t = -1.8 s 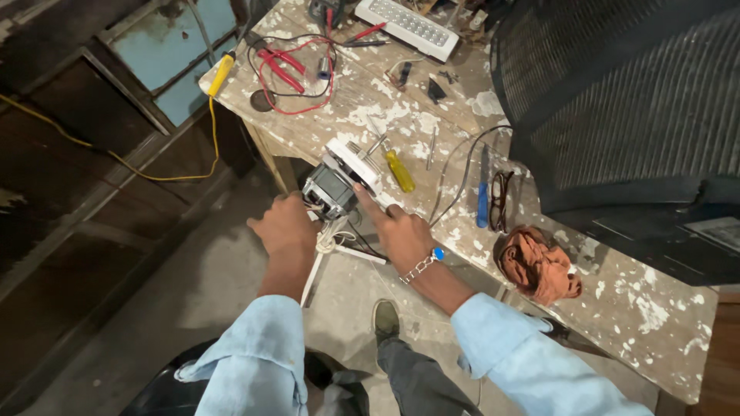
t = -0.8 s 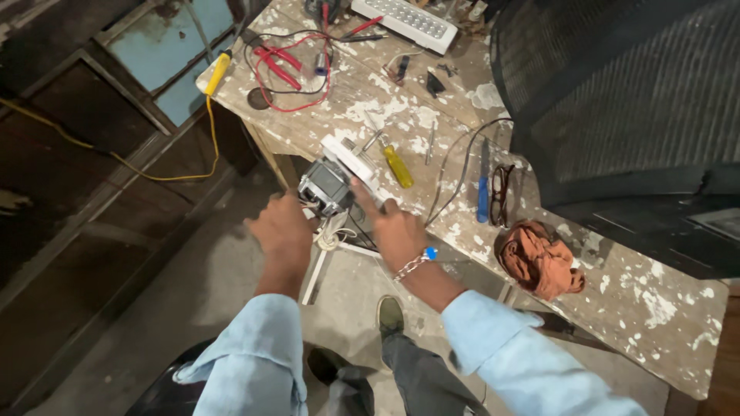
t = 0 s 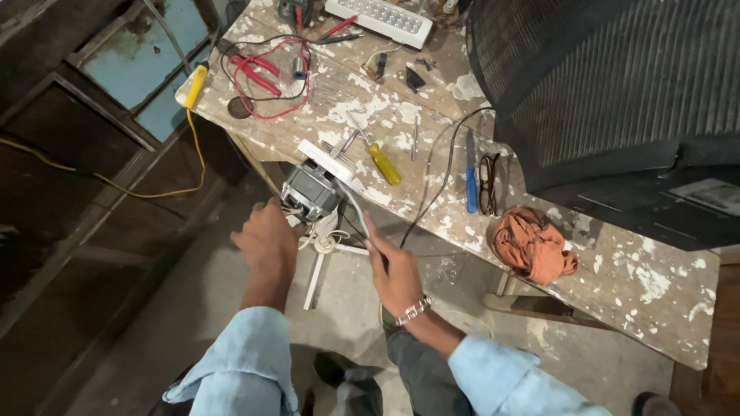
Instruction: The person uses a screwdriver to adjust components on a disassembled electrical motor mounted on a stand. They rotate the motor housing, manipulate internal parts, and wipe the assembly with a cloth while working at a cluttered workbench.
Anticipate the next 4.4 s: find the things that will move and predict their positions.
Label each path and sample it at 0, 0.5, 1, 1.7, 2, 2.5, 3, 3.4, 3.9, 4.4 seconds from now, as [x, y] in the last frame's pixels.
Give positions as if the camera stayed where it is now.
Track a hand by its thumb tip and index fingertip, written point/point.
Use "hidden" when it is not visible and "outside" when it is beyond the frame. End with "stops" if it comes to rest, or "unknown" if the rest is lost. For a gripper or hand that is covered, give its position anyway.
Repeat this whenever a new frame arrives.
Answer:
toothbrush with dark bristles: [357, 211] [358, 195] [355, 205] [364, 224] [362, 210] [358, 213] [357, 214] [357, 216] [359, 213] [354, 223]
right hand: [368, 249]/[367, 217] [382, 228]/[366, 207] [374, 244]/[368, 209] [367, 228]/[360, 225] [364, 224]/[361, 211] [360, 224]/[355, 215] [355, 229]/[354, 212] [355, 223]/[355, 225] [369, 255]/[365, 220] [378, 265]/[349, 218]

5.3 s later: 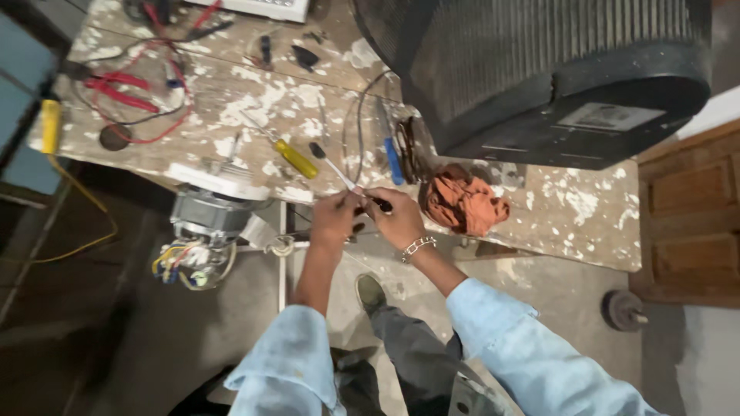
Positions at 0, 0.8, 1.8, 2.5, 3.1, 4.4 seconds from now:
toothbrush with dark bristles: [349, 183] [337, 130] stops
orange cloth: [465, 200] [446, 204] [177, 120] [188, 159] [23, 154] [231, 190]
left hand: [358, 190]/[366, 199] [333, 152]/[337, 153] [164, 91]/[146, 27] [97, 84]/[141, 29] outside [235, 200]/[206, 181]
right hand: [365, 198]/[364, 191] [442, 208]/[458, 186] [230, 129]/[202, 81] outside [92, 208]/[28, 136] [262, 229]/[238, 213]

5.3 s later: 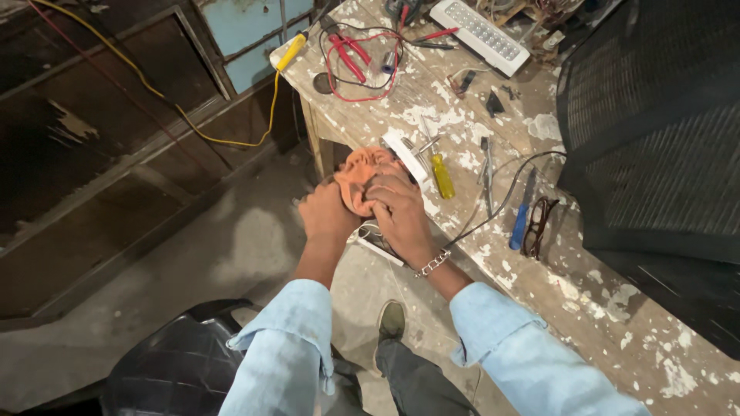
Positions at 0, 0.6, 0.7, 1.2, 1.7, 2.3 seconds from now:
orange cloth: [365, 176] [345, 169] [345, 170] [360, 174] [384, 216] [370, 164]
left hand: [365, 206]/[344, 190] [352, 201]/[337, 193] [350, 203]/[334, 197] [360, 209]/[334, 190] [344, 196]/[336, 179] [359, 203]/[340, 186]
right hand: [374, 203]/[367, 196] [358, 201]/[347, 161] [356, 203]/[344, 165] [380, 201]/[368, 177] [391, 254]/[385, 215] [360, 195]/[350, 168]

